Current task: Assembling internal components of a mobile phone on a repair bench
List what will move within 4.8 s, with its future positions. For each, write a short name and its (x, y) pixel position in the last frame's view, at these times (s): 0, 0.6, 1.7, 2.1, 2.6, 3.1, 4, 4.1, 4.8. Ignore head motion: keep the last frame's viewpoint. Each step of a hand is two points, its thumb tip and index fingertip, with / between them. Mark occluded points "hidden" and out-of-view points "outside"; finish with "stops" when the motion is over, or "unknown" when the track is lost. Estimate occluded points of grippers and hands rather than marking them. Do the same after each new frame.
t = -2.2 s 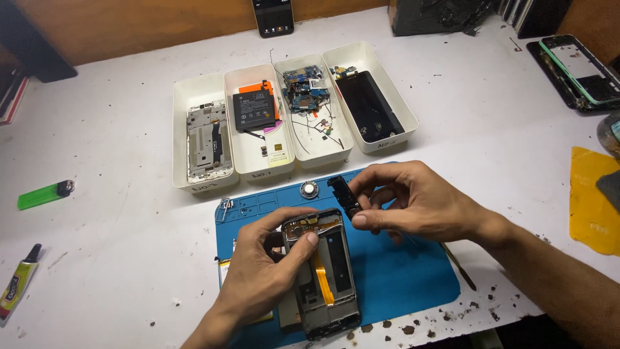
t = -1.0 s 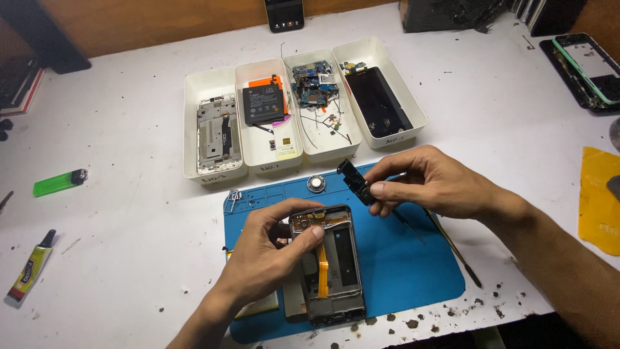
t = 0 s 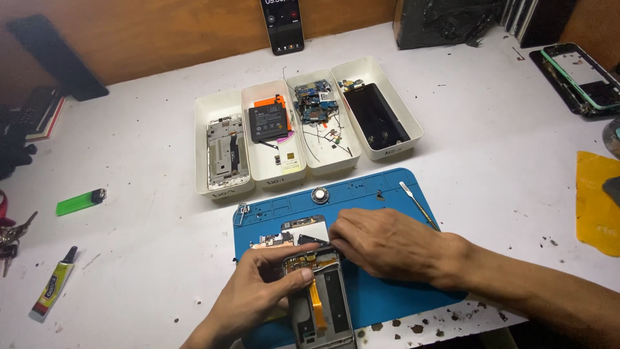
black speaker module: (316, 242) (315, 247) (315, 244) (314, 240) (316, 241) (315, 241) (317, 242) (318, 242) (325, 231)
left hand: (314, 270)/(323, 248) (305, 278)/(315, 247) (310, 282)/(318, 248) (307, 276)/(315, 241) (309, 280)/(317, 246) (307, 279)/(313, 240) (312, 279)/(320, 243) (313, 281)/(321, 246) (315, 276)/(325, 244)
right hand: (333, 245)/(338, 239) (358, 193)/(357, 185) (336, 249)/(336, 241) (346, 235)/(343, 229) (341, 246)/(332, 236) (362, 193)/(354, 174) (338, 246)/(321, 232) (337, 251)/(324, 238) (347, 231)/(329, 225)

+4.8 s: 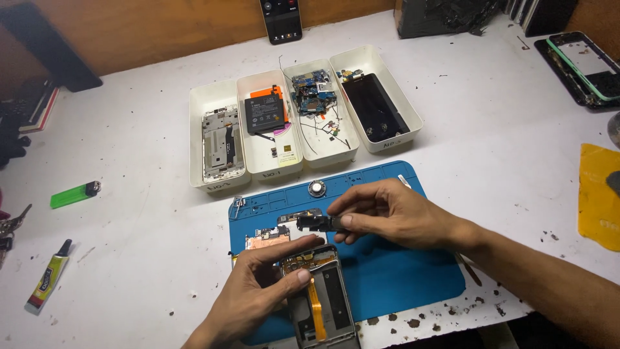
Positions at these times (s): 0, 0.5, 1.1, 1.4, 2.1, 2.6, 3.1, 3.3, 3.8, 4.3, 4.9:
phone frame with orange flex cable: (319, 301) (331, 281) (335, 282) (338, 279) (341, 282) (342, 285) (341, 286) stops
black speaker module: (321, 224) (333, 202) (332, 208) (333, 205) (333, 203) (328, 237) (327, 239) (328, 239) (326, 241) stops
left hand: (310, 270)/(320, 237) (326, 244)/(324, 211) (328, 247)/(325, 218) (327, 245)/(322, 221) (329, 249)/(325, 223) (328, 253)/(326, 222) (328, 252)/(327, 227) (329, 251)/(328, 231) (329, 253)/(329, 234) (328, 246)/(328, 234) (325, 246)/(331, 234)
right hand: (343, 225)/(325, 218) (353, 205)/(337, 194) (355, 215)/(336, 199) (354, 214)/(337, 199) (352, 215)/(338, 203) (349, 231)/(335, 222) (346, 246)/(337, 232) (349, 248)/(338, 233) (347, 251)/(339, 238) (343, 249)/(335, 231) (342, 244)/(341, 247)

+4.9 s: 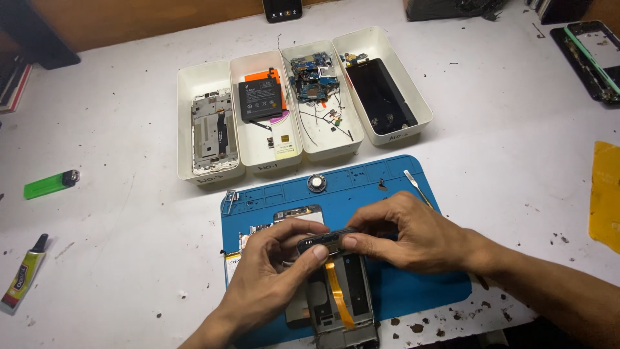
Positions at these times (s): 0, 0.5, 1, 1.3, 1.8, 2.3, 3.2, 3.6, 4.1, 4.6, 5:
phone frame with orange flex cable: (337, 293) (334, 287) (332, 290) (332, 282) (331, 281) (331, 282) (334, 286) (335, 285) (341, 284) (342, 284) (336, 283)
black speaker module: (324, 244) (325, 239) (324, 241) (323, 231) (322, 232) (322, 233) (325, 233) (324, 233) (329, 233) (330, 230) (324, 227)
left hand: (325, 249)/(332, 234) (315, 242)/(325, 248) (313, 240)/(319, 256) (304, 237)/(319, 238) (318, 248)/(322, 235) (317, 246)/(323, 236) (310, 245)/(323, 234) (310, 242)/(325, 233) (309, 243)/(324, 236) (310, 236)/(325, 241) (318, 230)/(324, 233)
right hand: (344, 246)/(342, 249) (351, 241)/(341, 251) (350, 241)/(363, 265) (351, 232)/(341, 248) (351, 240)/(338, 216) (348, 242)/(338, 219) (348, 238)/(338, 222) (346, 238)/(336, 232) (345, 234)/(346, 237) (350, 228)/(343, 232) (355, 197)/(331, 227)

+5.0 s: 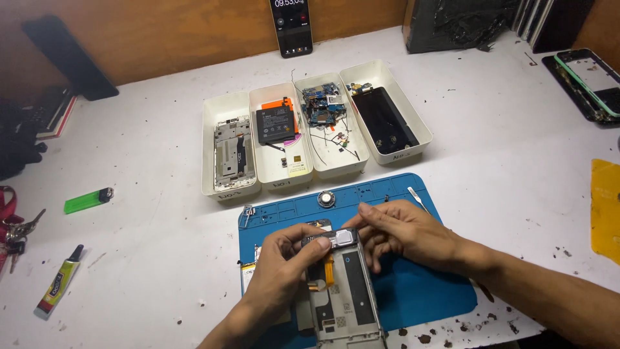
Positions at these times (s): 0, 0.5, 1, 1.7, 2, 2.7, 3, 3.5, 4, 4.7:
phone frame with orange flex cable: (344, 291) (344, 292) (347, 292) (349, 299) (352, 295) (337, 305) (355, 251) (339, 277) (333, 278) (329, 277)
black speaker module: (332, 238) (330, 238) (335, 242) (338, 252) (337, 249) (348, 254) (396, 210) (373, 256) (367, 259) (366, 268)
left hand: (327, 241)/(333, 244) (326, 239)/(329, 243) (318, 237)/(332, 229) (325, 251)/(335, 236) (321, 249)/(328, 248) (315, 242)/(332, 225) (283, 258)/(289, 211) (357, 307)/(375, 275) (350, 307)/(364, 278) (349, 315)/(366, 273)
right hand: (360, 210)/(339, 239) (360, 215)/(351, 247) (352, 237)/(348, 257) (350, 251)/(357, 267) (352, 247)/(360, 263) (366, 267)/(364, 278) (409, 233)/(403, 238) (375, 274)/(368, 263) (367, 280)/(372, 266) (411, 249)/(412, 220)

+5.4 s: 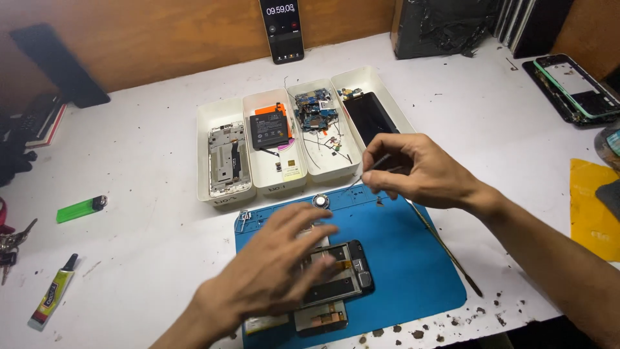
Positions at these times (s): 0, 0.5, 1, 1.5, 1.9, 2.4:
small black screwdriver: (371, 170) (350, 197) (352, 205) stops
left hand: (335, 261)/(342, 231) (324, 241)/(320, 210) (328, 243)/(326, 207) (328, 240)/(325, 208) stops
right hand: (365, 181)/(367, 177) (351, 204)/(348, 193) (349, 213)/(346, 200) (349, 217)/(348, 206) (343, 214)/(344, 206) (351, 216)/(348, 208)

